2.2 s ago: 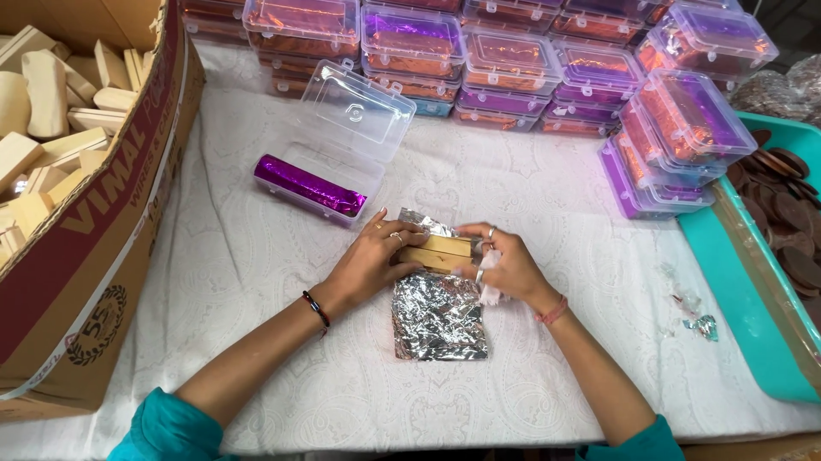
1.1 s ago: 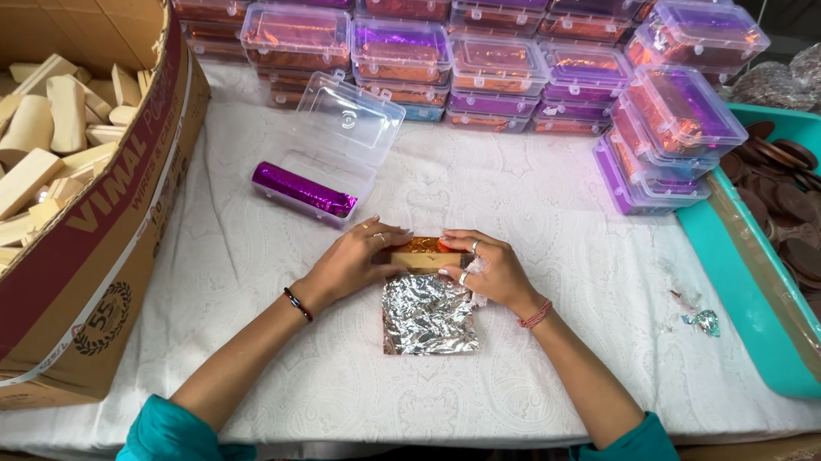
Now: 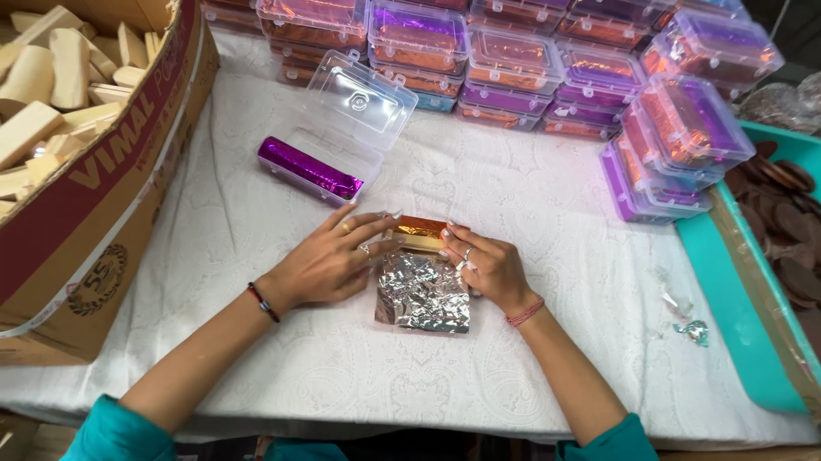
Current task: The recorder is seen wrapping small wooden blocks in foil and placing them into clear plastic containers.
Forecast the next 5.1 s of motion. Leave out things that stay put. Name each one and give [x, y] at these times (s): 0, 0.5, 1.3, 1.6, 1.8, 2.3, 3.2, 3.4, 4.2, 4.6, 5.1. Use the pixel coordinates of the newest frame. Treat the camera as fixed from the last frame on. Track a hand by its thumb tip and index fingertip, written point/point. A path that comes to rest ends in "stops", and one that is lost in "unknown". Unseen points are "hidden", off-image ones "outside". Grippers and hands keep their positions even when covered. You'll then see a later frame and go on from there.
orange and silver foil wrapper: [422, 278] [427, 283] [419, 262] [421, 237] [425, 240] [432, 246] [427, 218] [421, 212] stops
pale pink cloth: hidden hidden [475, 283] [476, 274] [474, 275] [471, 276] [481, 268] [478, 275] [481, 269] stops
left hand: [377, 271]/[398, 242] [387, 281]/[403, 260] [400, 268]/[418, 241] [407, 232]/[414, 216] [409, 224]/[411, 215] [411, 234]/[413, 218] [413, 218]/[419, 222] [404, 212]/[413, 216] stops
right hand: [449, 252]/[443, 238] [448, 256]/[446, 240] [448, 257]/[446, 241] [457, 262]/[449, 238] [437, 276]/[450, 235] [466, 239]/[467, 228] [493, 222]/[482, 224] [451, 245]/[464, 238] [466, 246]/[470, 236] [468, 243]/[472, 236] [462, 245]/[465, 237]

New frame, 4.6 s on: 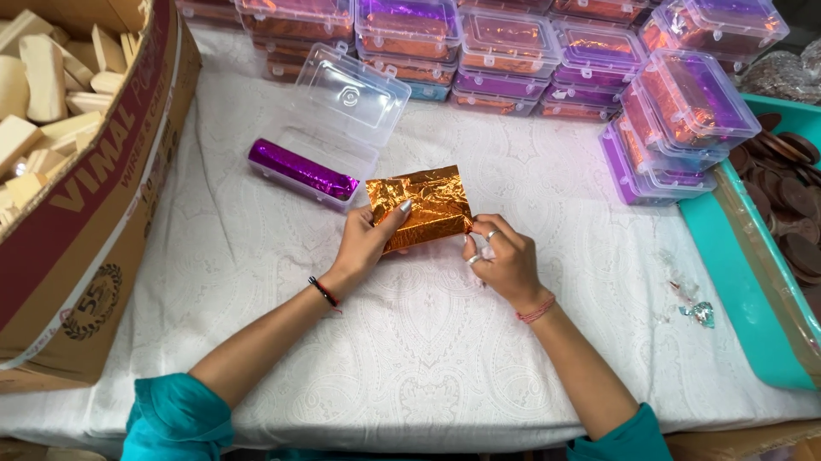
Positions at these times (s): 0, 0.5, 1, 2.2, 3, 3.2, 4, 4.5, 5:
orange and silver foil wrapper: [419, 207] [416, 211] [437, 232] [435, 243] [435, 274] [429, 269] [294, 140] [309, 150] [309, 150]
pale pink cloth: [482, 262] [481, 262] [480, 282] [479, 276] [491, 291] [481, 279] [340, 174] [385, 162] [361, 212]
left hand: [403, 209]/[412, 215] [401, 210]/[410, 215] [420, 234]/[423, 229] [413, 249]/[423, 217] [407, 278]/[428, 259] [398, 271]/[419, 247] [234, 146]/[247, 154] [241, 153]/[247, 151] [254, 160]/[245, 141]
right hand: [469, 238]/[473, 231] [462, 241]/[465, 232] [459, 234]/[456, 247] [455, 253]/[449, 228] [454, 289]/[445, 265] [453, 282]/[447, 260] [327, 161]/[314, 145] [396, 94]/[389, 103] [323, 219]/[347, 164]

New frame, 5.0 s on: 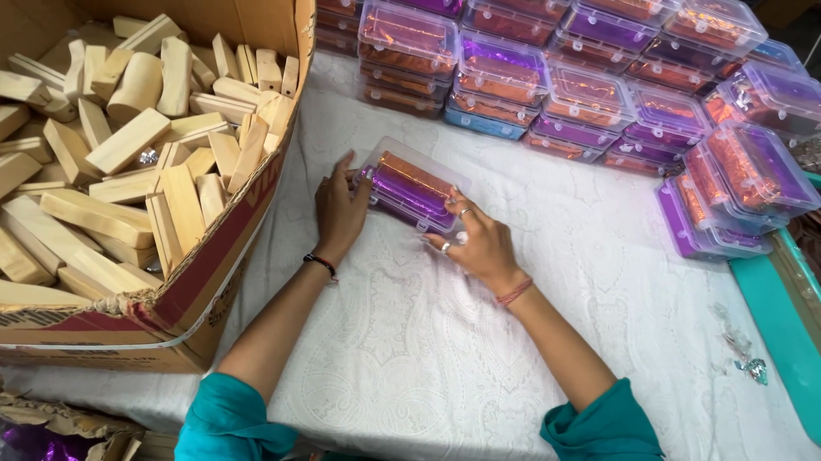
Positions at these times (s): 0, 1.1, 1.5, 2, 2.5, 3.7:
orange and silver foil wrapper: [417, 175] [479, 174] [679, 121] hidden hidden hidden
clear hinged plastic container: [410, 187] [469, 185] [661, 135] [677, 99] [689, 105] [696, 99]
purple foil-wrapped block: [408, 196] [463, 188] [654, 139] hidden hidden hidden
pale pink cloth: [459, 238] [508, 247] [673, 222] hidden hidden [756, 261]
left hand: [368, 179]/[358, 160] [373, 176]/[369, 169] [378, 182]/[370, 170] [381, 189]/[374, 176] [381, 196]/[375, 182] [409, 218]/[393, 179]
right hand: [424, 241]/[450, 192] [491, 217]/[499, 200] [673, 182]/[699, 157] [630, 112]/[652, 76] [645, 128]/[656, 105] [721, 209]/[777, 175]

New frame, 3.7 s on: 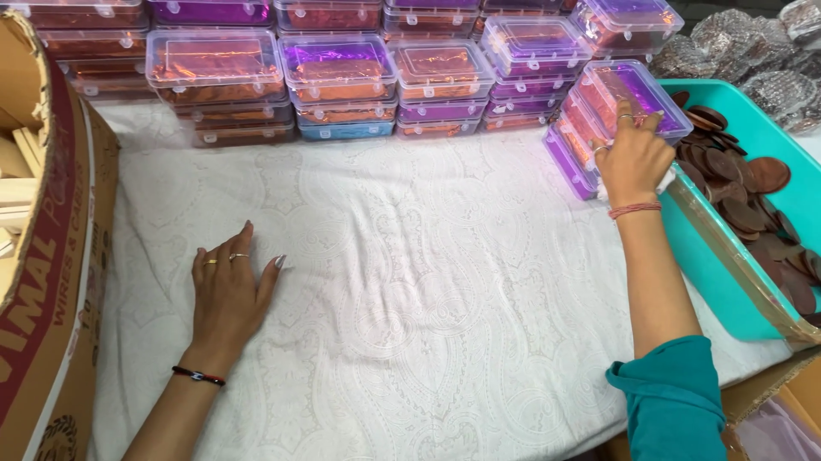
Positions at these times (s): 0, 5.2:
left hand: [278, 264]/[245, 227] outside

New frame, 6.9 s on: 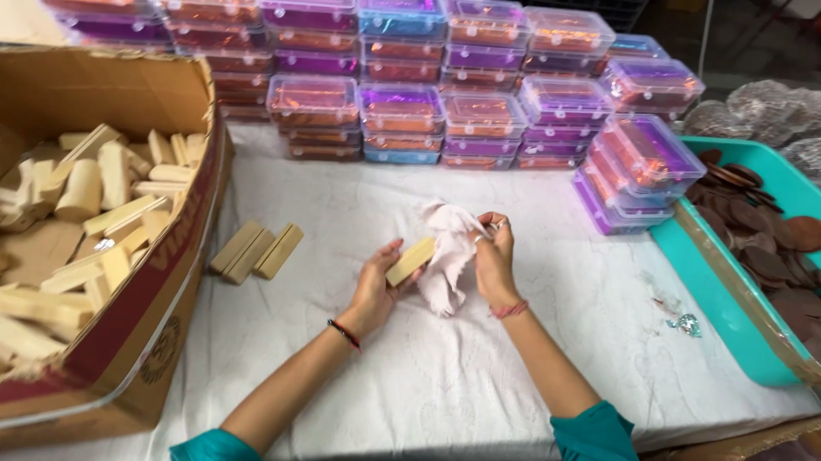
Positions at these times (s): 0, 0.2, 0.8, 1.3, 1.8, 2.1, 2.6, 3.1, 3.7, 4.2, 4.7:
pale pink cloth: [448, 254] [451, 265] [467, 248] [387, 261] [416, 244] [393, 265] [387, 281] [404, 256] [429, 256] [428, 254] [383, 273]
pale wooden block: [410, 261] [408, 262] [411, 263] [408, 256] [408, 275] [410, 257] [405, 264] [413, 272] [423, 281] [412, 284] [402, 254]
left hand: [394, 254]/[399, 240] [391, 257]/[409, 246] [393, 256]/[411, 249] [389, 262]/[409, 261] [383, 260]/[410, 268] [371, 250]/[411, 257] [384, 259]/[411, 256] [388, 270]/[404, 273] [414, 278]/[432, 274] [402, 271]/[423, 286] [387, 262]/[412, 269]
right hand: [470, 233]/[476, 220] [461, 250]/[471, 217] [482, 240]/[479, 239] [407, 291]/[391, 278] [407, 280]/[400, 274] [404, 296]/[392, 286] [403, 306]/[399, 275] [401, 302]/[387, 277] [444, 266]/[438, 252] [437, 272]/[429, 258] [406, 297]/[392, 291]

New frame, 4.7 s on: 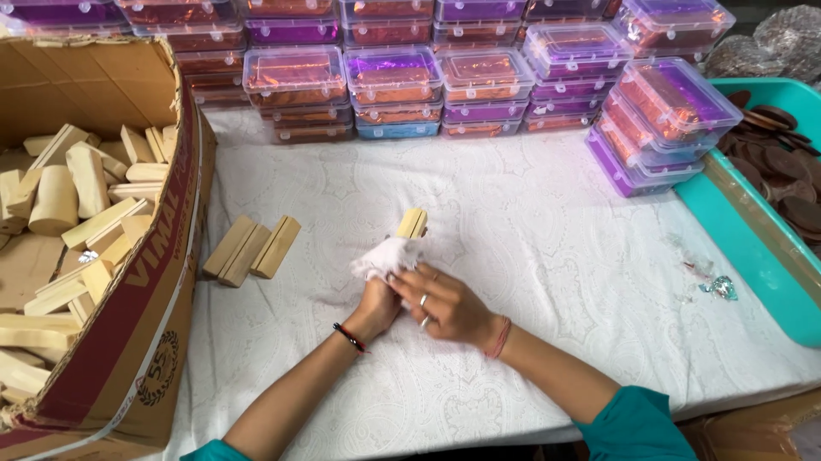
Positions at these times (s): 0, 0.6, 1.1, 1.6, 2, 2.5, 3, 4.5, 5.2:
pale pink cloth: [387, 259] [403, 255] [417, 249] [425, 237] [408, 246] [443, 238] [421, 248] [429, 247] [417, 233]
pale wooden block: [407, 234] [415, 233] [410, 249] [404, 266] [418, 266] [436, 267] [408, 277] [417, 282] [406, 271]
left hand: [391, 244]/[418, 249] [394, 247]/[421, 252] [389, 243]/[418, 264] [403, 247]/[414, 271] [399, 245]/[423, 263] [419, 257]/[435, 276] [403, 255]/[422, 262] [404, 257]/[423, 264] [392, 258]/[414, 263]
right hand: [415, 281]/[399, 276] [422, 284]/[405, 277] [416, 281]/[401, 264] [435, 259]/[421, 246] [428, 274]/[418, 256] [456, 241]/[448, 227] [431, 267]/[411, 256] [429, 271]/[419, 256] [424, 278]/[406, 268]

